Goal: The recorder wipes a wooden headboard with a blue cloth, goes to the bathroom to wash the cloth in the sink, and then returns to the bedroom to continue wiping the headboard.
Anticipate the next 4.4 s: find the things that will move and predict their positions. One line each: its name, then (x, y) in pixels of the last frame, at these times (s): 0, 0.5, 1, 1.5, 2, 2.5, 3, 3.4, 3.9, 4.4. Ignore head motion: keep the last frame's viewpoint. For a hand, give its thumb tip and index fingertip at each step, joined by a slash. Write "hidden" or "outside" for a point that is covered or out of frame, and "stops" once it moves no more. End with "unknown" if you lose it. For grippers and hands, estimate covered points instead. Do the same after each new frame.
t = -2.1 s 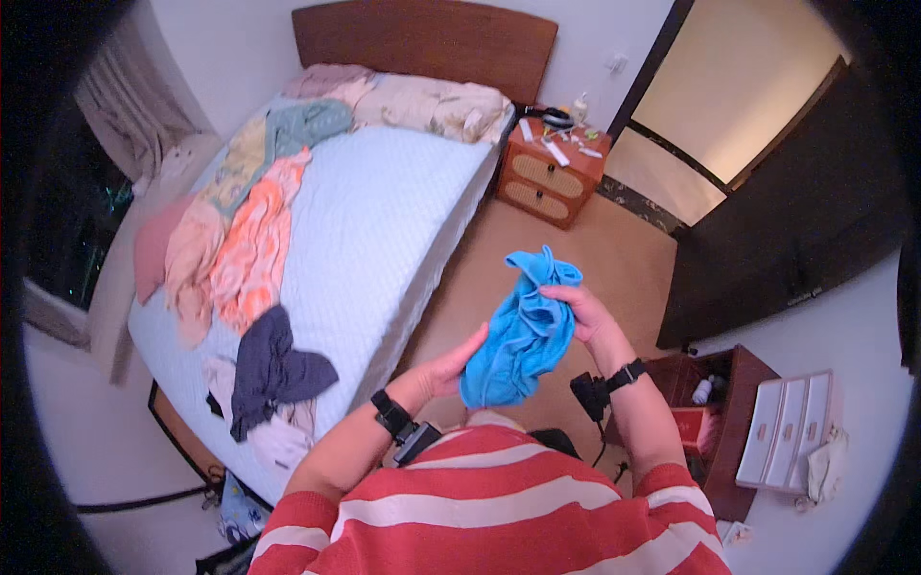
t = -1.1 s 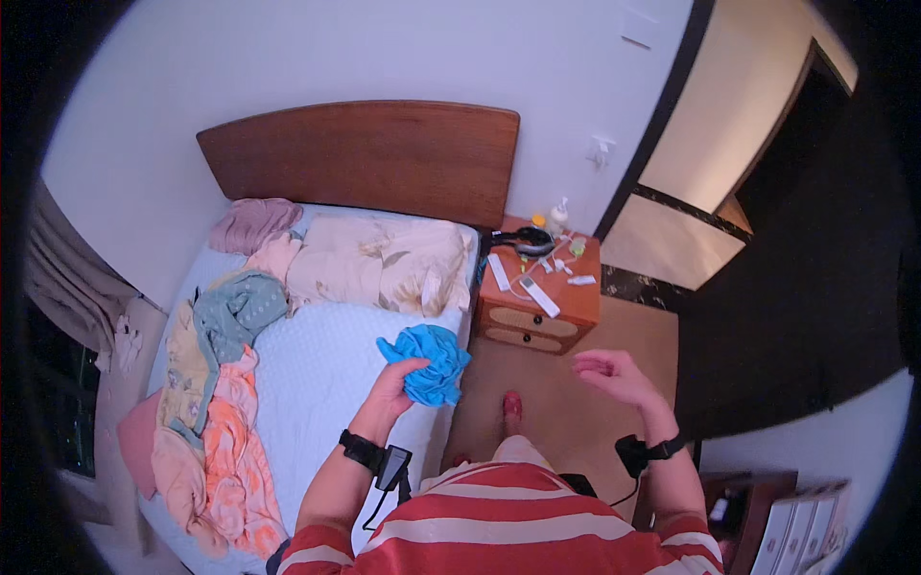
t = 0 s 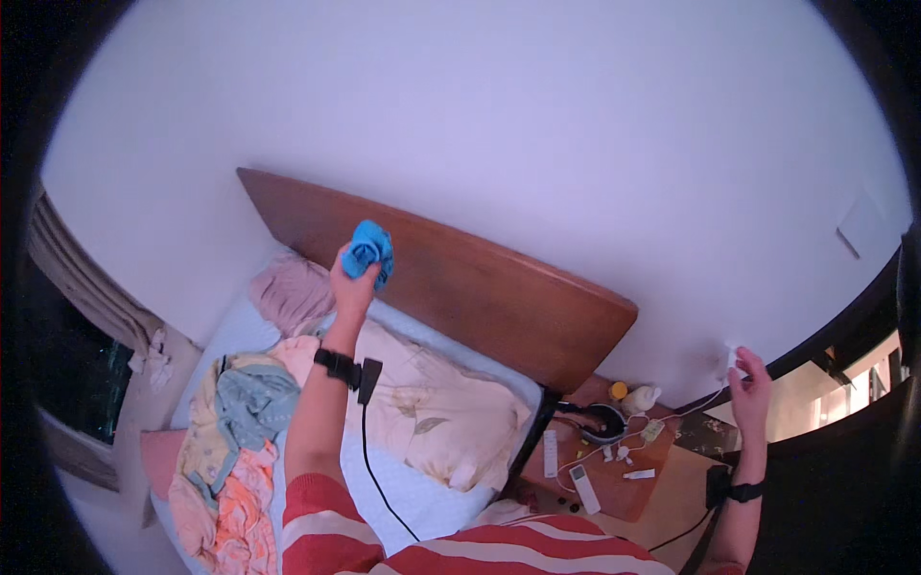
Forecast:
blue cloth: (368, 252) (468, 229) (548, 261) (371, 198) (363, 187) (615, 274) (480, 463) (395, 570) outside outside
left hand: (378, 266)/(365, 246) (473, 252)/(474, 227) (551, 291)/(552, 257) (372, 213)/(367, 193) (365, 201)/(362, 182) (623, 304)/(626, 268) (485, 476)/(476, 461) outside/(396, 564) outside outside
right hand: (731, 375)/(736, 353) (764, 306)/(785, 281) (738, 251)/(771, 235) (747, 249)/(775, 235) (761, 247)/(792, 235) (742, 228)/(776, 209) (744, 207)/(774, 192) (567, 312)/(579, 286) (486, 413)/(495, 405) (479, 423)/(476, 389)

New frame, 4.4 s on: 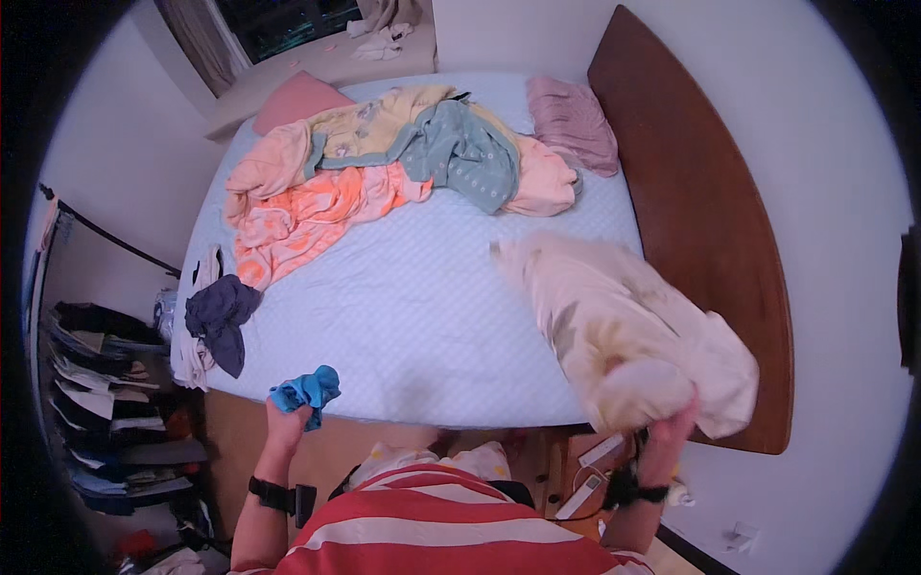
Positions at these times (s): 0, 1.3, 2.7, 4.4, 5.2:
blue cloth: (308, 392) (297, 381) (244, 390) hidden (618, 29)
cream floral pillow: (626, 333) (504, 140) stops
left hand: (308, 407)/(310, 393) (299, 393)/(300, 380) (242, 408)/(234, 373) unknown
right hand: (657, 391)/(674, 370) (776, 328)/(785, 317) (791, 384)/(797, 390) (776, 380)/(785, 391) (767, 268)/(777, 281)

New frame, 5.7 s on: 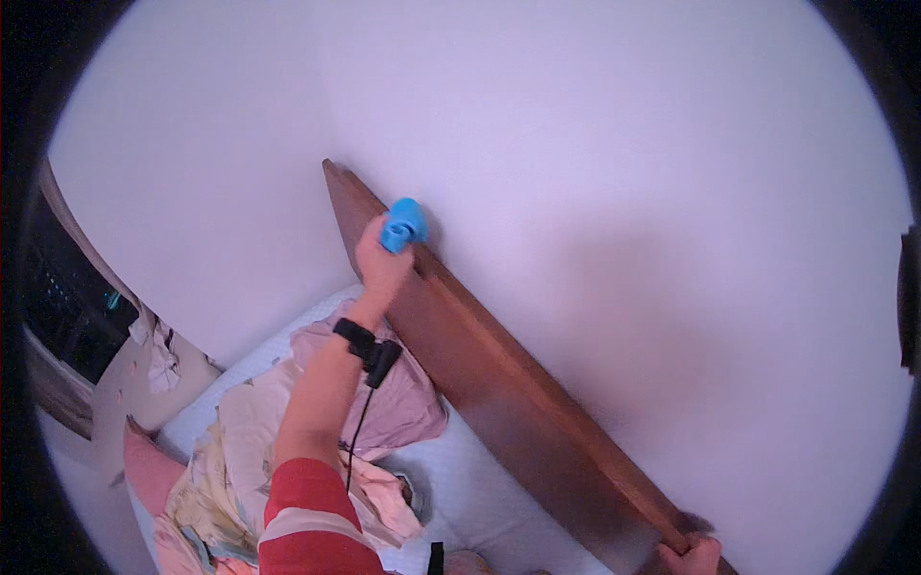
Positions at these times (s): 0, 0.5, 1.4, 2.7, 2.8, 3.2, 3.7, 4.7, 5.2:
blue cloth: (403, 224) (418, 254) (341, 190) (341, 191) (349, 191) (337, 169) (365, 209) (314, 160) (370, 182)
left hand: (402, 239)/(394, 221) (413, 268)/(411, 251) (333, 203)/(337, 185) (341, 198)/(347, 194) (344, 196)/(352, 187) (326, 175)/(331, 165) (358, 215)/(355, 212) (309, 173)/(314, 157) (380, 192)/(376, 197)
right hand: (667, 545)/(686, 542) (660, 544)/(682, 527) (575, 518)/(606, 508) (569, 520)/(604, 512) (569, 518)/(604, 510) (570, 510)/(602, 510) (574, 511)/(611, 503) (592, 515)/(620, 508) (598, 445)/(642, 455)

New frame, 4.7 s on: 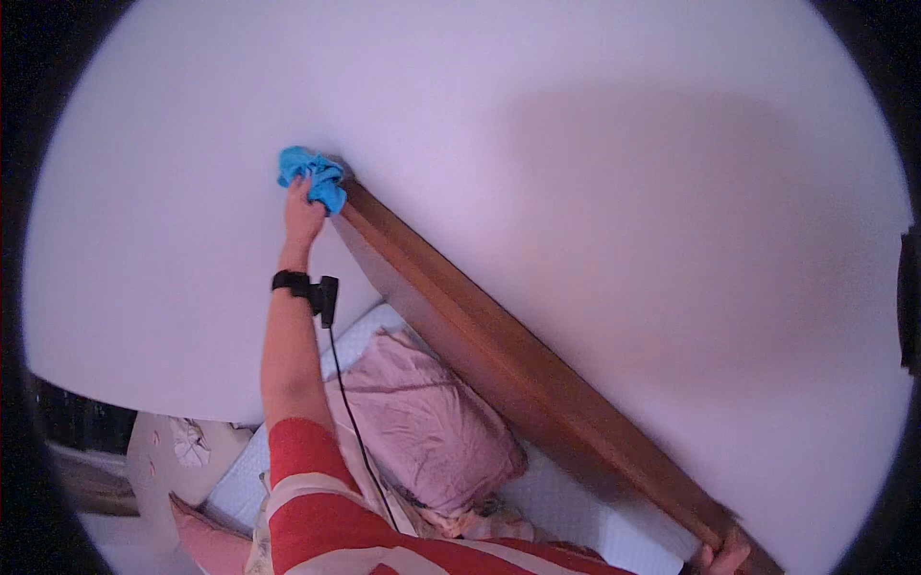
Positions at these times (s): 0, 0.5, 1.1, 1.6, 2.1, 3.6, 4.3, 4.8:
blue cloth: (314, 177) (431, 221) (712, 411) (499, 296) (726, 453) (730, 452) (769, 496) (780, 496)
left hand: (311, 198)/(311, 173) (455, 240)/(443, 239) (691, 405)/(701, 380) (505, 317)/(506, 291) (691, 470)/(711, 461) (733, 456)/(721, 453) (785, 521)/(780, 506) (782, 517)/(778, 501)
right hand: (709, 544)/(726, 531) (742, 523)/(767, 520) (782, 491)/(786, 486) (816, 493)/(811, 498) (797, 513)/(794, 515) (808, 529)/(799, 542) (802, 533)/(800, 538) (804, 528)/(801, 533)

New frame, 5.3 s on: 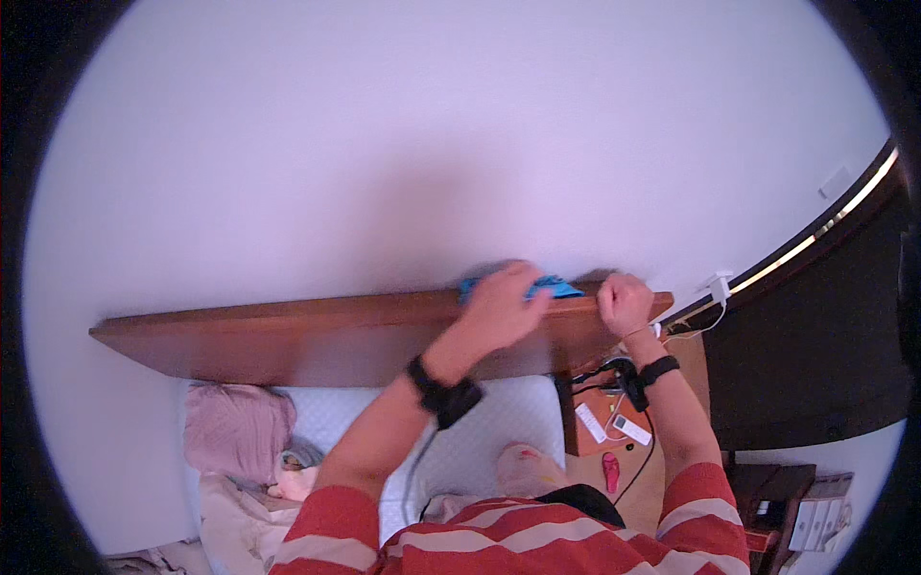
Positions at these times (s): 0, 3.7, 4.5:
blue cloth: (530, 287) hidden (636, 252)
left hand: (537, 290)/(531, 276) (451, 427)/(454, 426) (461, 489)/(462, 480)

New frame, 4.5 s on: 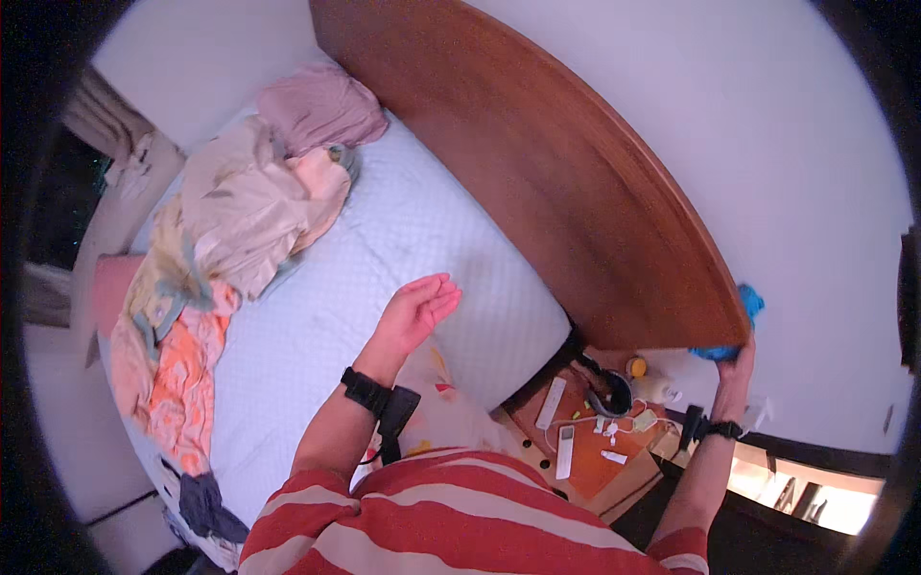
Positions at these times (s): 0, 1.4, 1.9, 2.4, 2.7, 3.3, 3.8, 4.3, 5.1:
blue cloth: (741, 316) (668, 494) (613, 537) (615, 537) (614, 523) (610, 530) (601, 574) outside outside
left hand: (436, 282)/(446, 278) (373, 527)/(366, 531) (371, 533)/(367, 537) (419, 553)/(419, 554) (420, 556)/(423, 555) (454, 531)/(461, 527) (382, 340)/(381, 342) (425, 276)/(421, 271) (483, 388)/(482, 390)
right hand: (746, 320)/(735, 310) (691, 496)/(684, 483) (620, 537)/(630, 532) (621, 532)/(630, 525) (622, 520)/(628, 514) (613, 527)/(618, 520) (605, 572)/(607, 569) outside outside

